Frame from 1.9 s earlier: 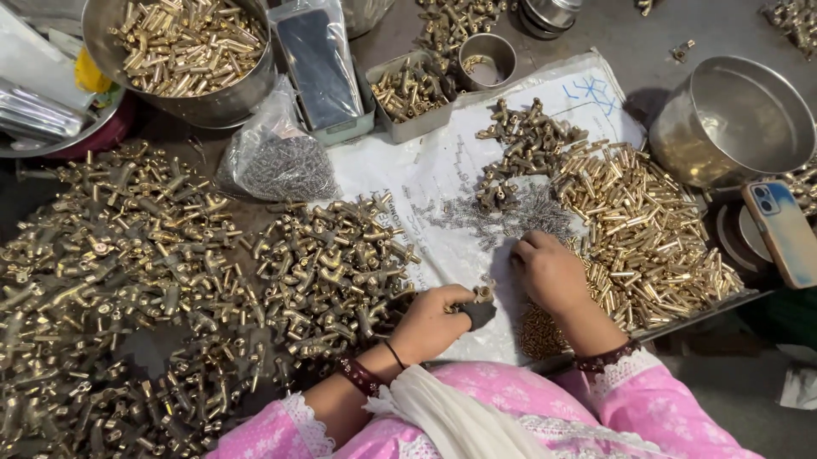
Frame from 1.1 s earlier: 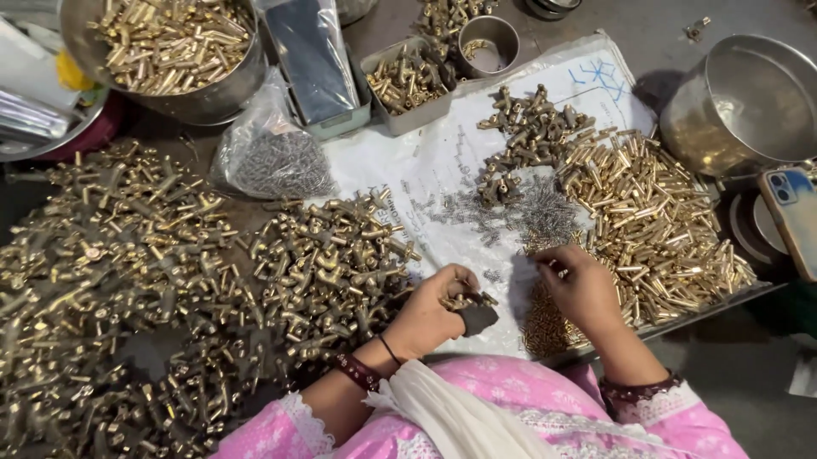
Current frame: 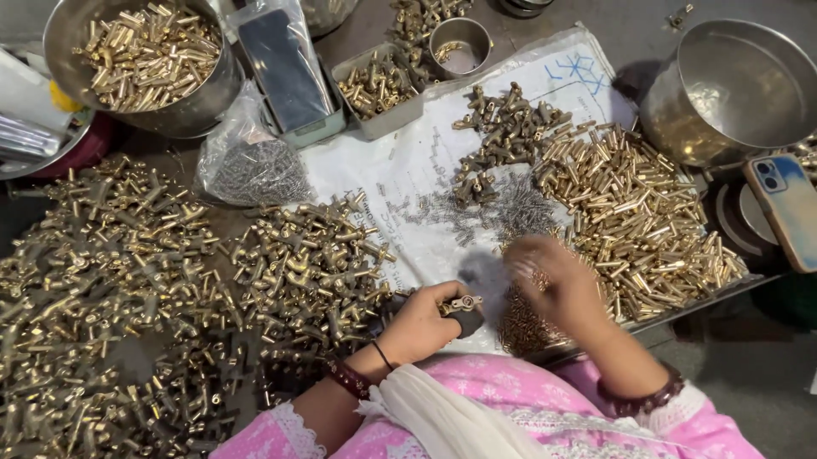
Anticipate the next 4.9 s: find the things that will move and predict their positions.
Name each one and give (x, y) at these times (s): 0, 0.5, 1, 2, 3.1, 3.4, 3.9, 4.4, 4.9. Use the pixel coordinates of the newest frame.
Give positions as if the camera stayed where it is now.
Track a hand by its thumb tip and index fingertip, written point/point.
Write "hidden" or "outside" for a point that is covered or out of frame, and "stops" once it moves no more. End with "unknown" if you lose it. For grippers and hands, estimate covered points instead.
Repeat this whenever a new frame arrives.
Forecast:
bunch of brass fittings: (461, 305) (455, 318) (460, 310) (437, 318) (435, 332) (402, 338) (393, 312) hidden hidden
bunch of brass fittings: hidden hidden hidden hidden hidden hidden hidden (427, 251) (439, 282)
left hand: (473, 322)/(480, 306) (473, 337)/(481, 328) (467, 330)/(483, 316) (443, 276)/(461, 307) (452, 291)/(468, 300) (431, 277)/(428, 266) (385, 239)/(373, 211) (428, 270)/(431, 230) (449, 295)/(455, 274)
right hand: (514, 278)/(509, 258) (586, 215)/(592, 204) (490, 293)/(482, 284) (511, 278)/(515, 270) (466, 321)/(472, 311) (465, 326)/(471, 315) (477, 199)/(474, 182) (481, 205)/(478, 189) (477, 271)/(478, 261)

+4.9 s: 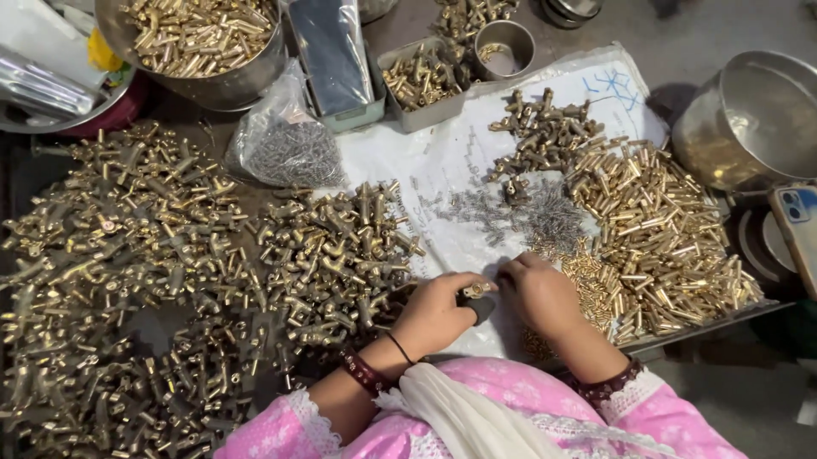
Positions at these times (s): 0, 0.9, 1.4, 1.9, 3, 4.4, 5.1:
bunch of brass fittings: (474, 291) (481, 306) (473, 301) (476, 299) (469, 316) (452, 303) (453, 280)
left hand: (483, 304)/(489, 283) (487, 319)/(490, 304) (479, 323)/(490, 305) (484, 316)/(497, 305) (481, 294)/(489, 315) (462, 267)/(477, 285) (444, 246)/(466, 260)
right hand: (505, 282)/(505, 272) (502, 308)/(497, 296) (496, 319)/(485, 297) (587, 245)/(597, 234) (554, 291)/(551, 281) (472, 296)/(479, 285) (463, 287)/(472, 260)

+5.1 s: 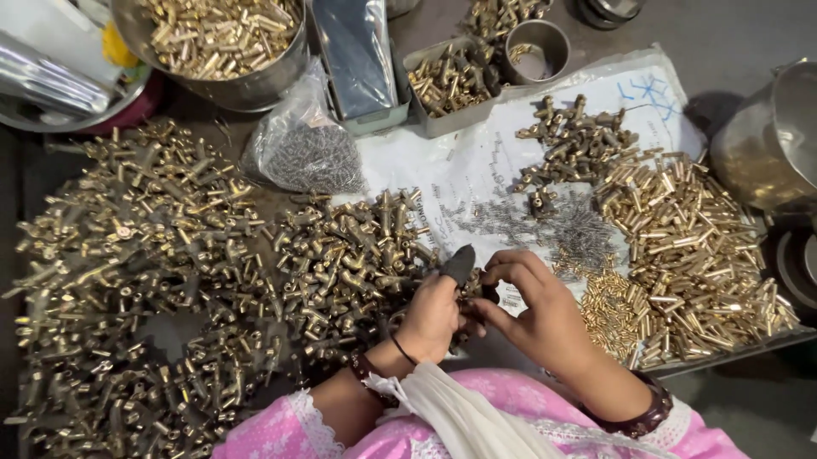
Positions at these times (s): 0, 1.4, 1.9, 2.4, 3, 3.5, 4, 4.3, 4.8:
bunch of brass fittings: (467, 296) (477, 308) (472, 294) (480, 310) (488, 309) (487, 304) (492, 310) (492, 302) (504, 305)
left hand: (459, 260)/(481, 274) (488, 274)/(489, 299) (488, 300)/(494, 278) (492, 327)/(502, 304) (490, 327)/(497, 315) (498, 321)/(510, 308) (498, 329)/(517, 318) (500, 318)/(514, 309) (503, 329)/(520, 303)
right hand: (479, 307)/(489, 280) (563, 199)/(564, 189) (570, 234)/(568, 223) (505, 285)/(504, 271) (506, 311)/(504, 300) (625, 296)/(635, 272) (631, 302)/(634, 280) (641, 305)/(645, 288) (552, 322)/(540, 305)

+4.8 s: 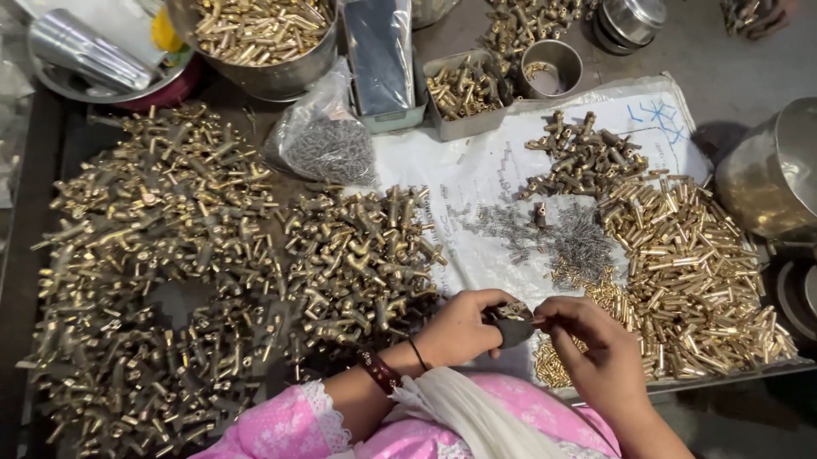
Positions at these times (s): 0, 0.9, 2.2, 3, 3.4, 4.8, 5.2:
bunch of brass fittings: (508, 311) (501, 313) (471, 333) (468, 336) (464, 324) (478, 341) (479, 317)
left hand: (506, 334)/(525, 311) (496, 333)/(511, 312) (491, 303)/(496, 323) (488, 305)/(496, 333) (481, 283)/(488, 317) (498, 304)/(508, 328) (494, 293)/(495, 319)
right hand: (555, 331)/(545, 312) (572, 310)/(566, 291) (558, 266)/(556, 252) (555, 258)/(551, 244) (544, 259)/(548, 250) (510, 328)/(511, 320) (537, 224)/(534, 210)

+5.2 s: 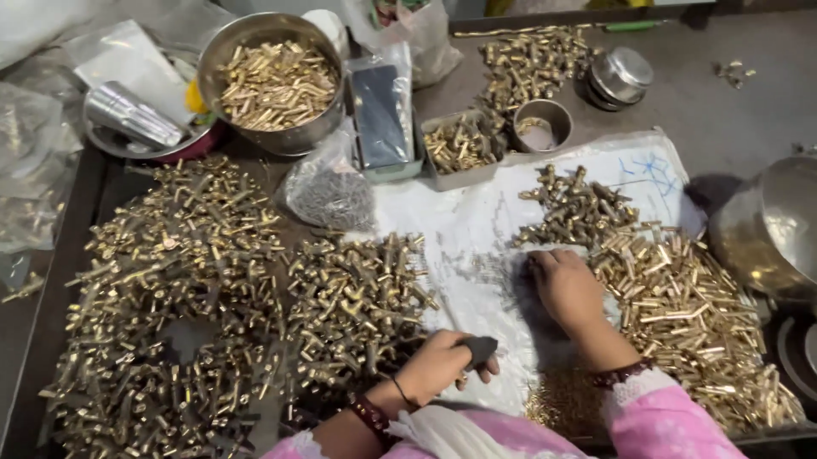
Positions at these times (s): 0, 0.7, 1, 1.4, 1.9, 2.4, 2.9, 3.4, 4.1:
bunch of brass fittings: (475, 366) (554, 397) (555, 375) (519, 346) outside outside outside (511, 283) (573, 368)
left hand: (489, 342)/(491, 369) (513, 337)/(520, 314) (518, 332)/(529, 319) (505, 339)/(509, 323) (543, 392)/(545, 362) outside/(569, 438) (561, 401)/(572, 383) (484, 318)/(504, 302) (527, 371)/(542, 345)
right hand: (536, 272)/(534, 257) (541, 319)/(528, 305) (536, 320)/(531, 307) (537, 329)/(528, 314) (584, 380)/(571, 368) outside/(602, 452) (657, 308)/(641, 295) (633, 261)/(639, 253) (563, 337)/(557, 324)

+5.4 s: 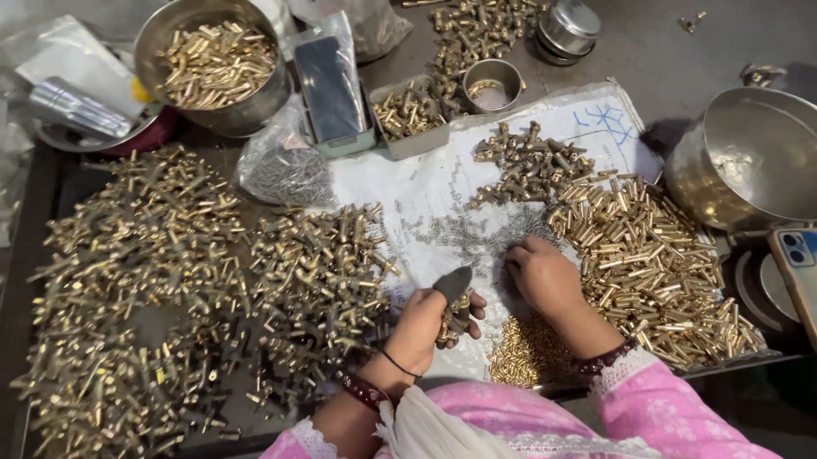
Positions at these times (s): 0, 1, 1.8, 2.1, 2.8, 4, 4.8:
bunch of brass fittings: (456, 319) (442, 303) (374, 297) (374, 297) hidden hidden hidden
bunch of brass fittings: hidden hidden hidden hidden (448, 322) (458, 307) (483, 300)
left hand: (460, 275)/(476, 304) (453, 273)/(476, 296) (388, 238)/(378, 212) (344, 237)/(321, 209) (459, 303)/(472, 304) (483, 315)/(472, 312) (480, 326)/(495, 305)
right hand: (512, 267)/(509, 257) (494, 301)/(488, 288) (527, 278)/(525, 274) (554, 215)/(553, 202) (504, 274)/(503, 265) (548, 234)/(554, 221) (509, 289)/(502, 275)

